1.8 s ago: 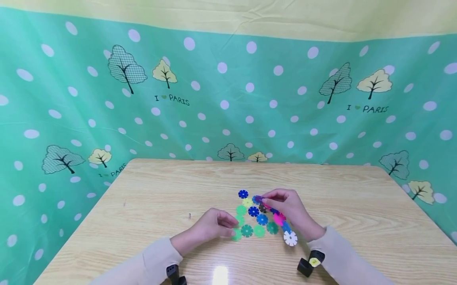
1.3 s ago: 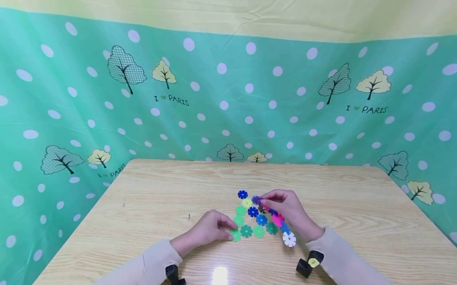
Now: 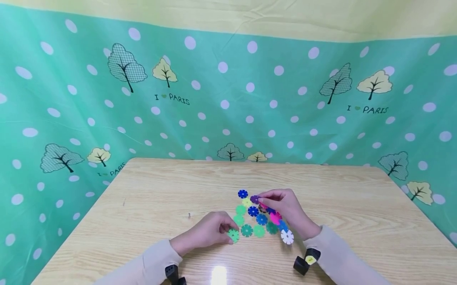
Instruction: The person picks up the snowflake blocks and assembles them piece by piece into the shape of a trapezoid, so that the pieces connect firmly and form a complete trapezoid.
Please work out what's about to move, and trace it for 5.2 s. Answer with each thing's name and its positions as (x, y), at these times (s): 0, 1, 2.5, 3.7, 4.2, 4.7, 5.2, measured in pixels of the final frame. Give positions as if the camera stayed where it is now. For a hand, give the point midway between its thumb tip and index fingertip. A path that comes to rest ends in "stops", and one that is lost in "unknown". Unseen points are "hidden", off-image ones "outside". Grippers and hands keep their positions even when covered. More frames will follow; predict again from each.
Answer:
light green snowflake block: (233, 235) (237, 203) (246, 196) (248, 196) (250, 199) (253, 200) (254, 200)
left hand: (232, 240) (233, 202) (240, 193) (242, 196) (242, 197) (240, 202) (232, 221)

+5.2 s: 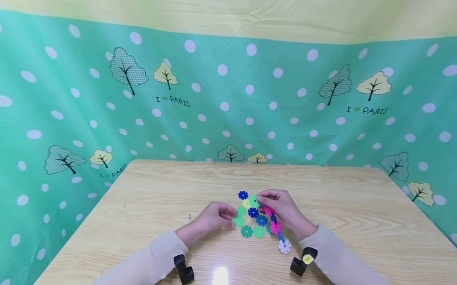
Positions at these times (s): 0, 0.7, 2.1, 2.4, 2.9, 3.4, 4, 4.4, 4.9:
light green snowflake block: (253, 200) (254, 202) (253, 201) (253, 202) (252, 202) (252, 204) (251, 205) (254, 208) (258, 210)
light green snowflake block: (239, 221) (239, 223) (238, 222) (239, 206) (241, 197) (244, 201) (246, 201) (247, 203) (251, 202)
left hand: (232, 222) (234, 225) (234, 222) (232, 207) (235, 198) (237, 202) (237, 203) (241, 203) (236, 206)

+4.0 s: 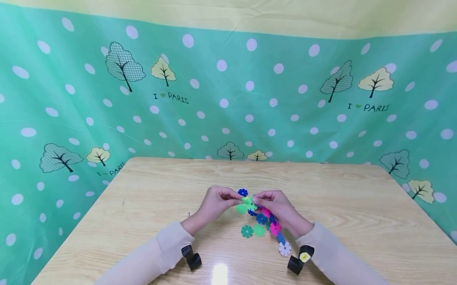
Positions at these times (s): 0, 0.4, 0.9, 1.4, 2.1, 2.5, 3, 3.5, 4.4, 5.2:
light green snowflake block: (251, 204) (254, 207) (258, 208) (260, 209) (261, 210) (261, 209) stops
light green snowflake block: (242, 209) (242, 209) (242, 209) (242, 209) (238, 210) (238, 206) (241, 197) (246, 196) stops
left hand: (237, 202) (241, 202) (235, 205) (238, 209) (236, 210) (233, 205) (235, 196) (239, 195) stops

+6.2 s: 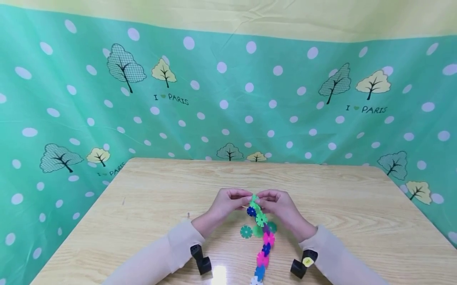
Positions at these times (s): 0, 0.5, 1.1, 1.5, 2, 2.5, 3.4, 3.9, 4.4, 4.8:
multicolored snowflake block chain: (268, 237) (273, 242) (274, 244) (273, 244) (258, 242) (246, 237) (239, 236) stops
light green snowflake block: (261, 219) (267, 222) (269, 225) (269, 224) (262, 223) (255, 222) (250, 225) hidden hidden hidden
light green snowflake block: (256, 208) (263, 212) (266, 215) (266, 215) (264, 214) (260, 214) hidden hidden hidden hidden
light green snowflake block: (253, 199) (260, 203) (263, 205) (263, 205) (266, 204) (264, 206) (262, 211) stops
dark green snowflake block: (246, 232) (246, 232) (246, 231) (243, 232) (239, 218) (244, 212) (253, 214) stops
left hand: (248, 198) (241, 226) (243, 234) (241, 234) (235, 224) (239, 213) (247, 214) (248, 214) (247, 216) (246, 218)
right hand: (253, 200) (259, 203) (262, 205) (263, 205) (265, 207) (263, 208) (260, 214) (261, 217) (258, 215) (254, 215)

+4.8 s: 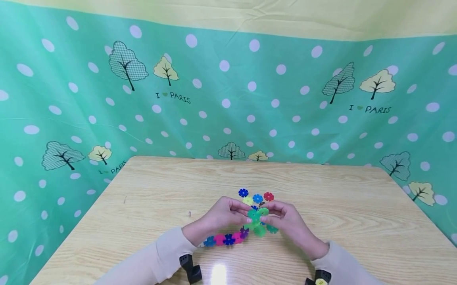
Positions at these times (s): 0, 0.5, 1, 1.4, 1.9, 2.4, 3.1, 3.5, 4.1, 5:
multicolored snowflake block chain: (239, 237) (240, 238) (258, 245) (269, 250) (274, 251) (273, 251) (271, 251) (268, 250) (265, 247) (261, 244)
light green snowflake block: hidden hidden (268, 232) (277, 235) (282, 237) (281, 237) (278, 237) (275, 237) (271, 234) (269, 234)
light green snowflake block: (264, 211) (264, 214) (279, 217) (287, 220) (291, 221) (290, 221) (288, 221) (284, 220) stops
dark green snowflake block: (254, 215) (256, 216) (266, 220) (272, 227) (274, 227) (273, 226) (274, 227) (273, 226) (271, 223) hidden
light green snowflake block: (260, 230) (260, 230) (260, 230) (260, 230) (261, 231) (261, 236) (255, 227) (262, 226) (264, 225) (266, 222)
left hand: (248, 218) (249, 221) (246, 223) (254, 231) (256, 233) (258, 238) (251, 229) (257, 228) (258, 227) (260, 223)
right hand: (256, 215) (252, 219) (267, 222) (276, 226) (280, 227) (280, 227) (277, 227) (274, 226) (270, 225) (270, 226)

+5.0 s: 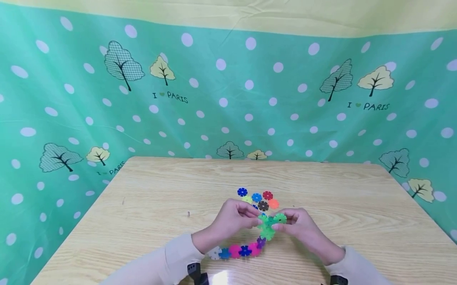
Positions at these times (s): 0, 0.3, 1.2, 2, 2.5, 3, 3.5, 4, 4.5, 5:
multicolored snowflake block chain: (260, 244) (258, 244) (264, 249) (279, 254) (280, 255) (279, 254) (267, 249) (259, 247) (258, 244) (257, 240)
light green snowflake block: (268, 234) (267, 235) (274, 240) (291, 243) (291, 244) (290, 244) (278, 239) (270, 238) (270, 235) (269, 234)
light green snowflake block: (264, 221) (264, 224) (271, 228) (288, 231) (288, 233) (287, 233) (274, 229) (267, 225) stops
dark green snowflake block: hidden hidden hidden (272, 226) (273, 227) (267, 232) (255, 225) (249, 221) (253, 222) (254, 222)
left hand: (258, 222) (258, 223) (255, 220) (267, 228) (270, 229) (266, 236) (251, 226) (244, 222) stops
right hand: (268, 225) (267, 224) (268, 227) (287, 230) (287, 230) (286, 232) (273, 227) (266, 224) stops

